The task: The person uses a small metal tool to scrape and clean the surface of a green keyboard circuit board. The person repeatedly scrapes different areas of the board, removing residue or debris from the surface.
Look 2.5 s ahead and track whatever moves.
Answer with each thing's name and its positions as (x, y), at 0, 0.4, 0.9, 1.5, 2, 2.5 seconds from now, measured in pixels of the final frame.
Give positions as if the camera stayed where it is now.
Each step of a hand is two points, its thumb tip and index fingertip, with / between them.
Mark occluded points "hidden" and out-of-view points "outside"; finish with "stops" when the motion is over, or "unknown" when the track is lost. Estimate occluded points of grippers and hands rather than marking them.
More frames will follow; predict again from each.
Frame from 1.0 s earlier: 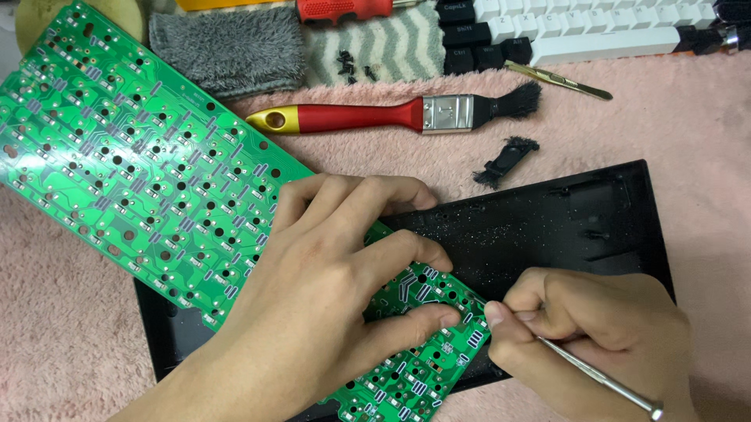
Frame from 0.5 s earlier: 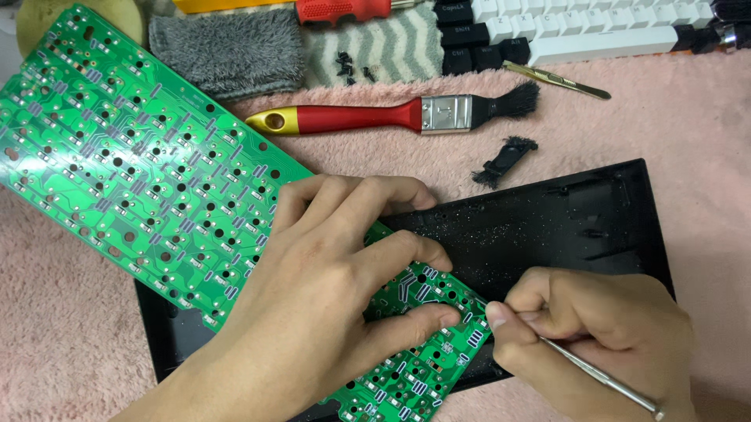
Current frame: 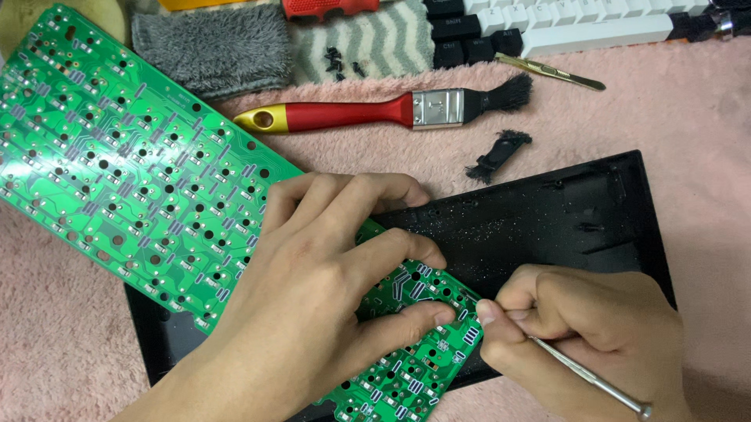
right hand: (478, 306)/(558, 349) (482, 305)/(576, 351) (479, 302)/(578, 343) (486, 301)/(587, 340) (482, 307)/(572, 344) (482, 301)/(578, 343)

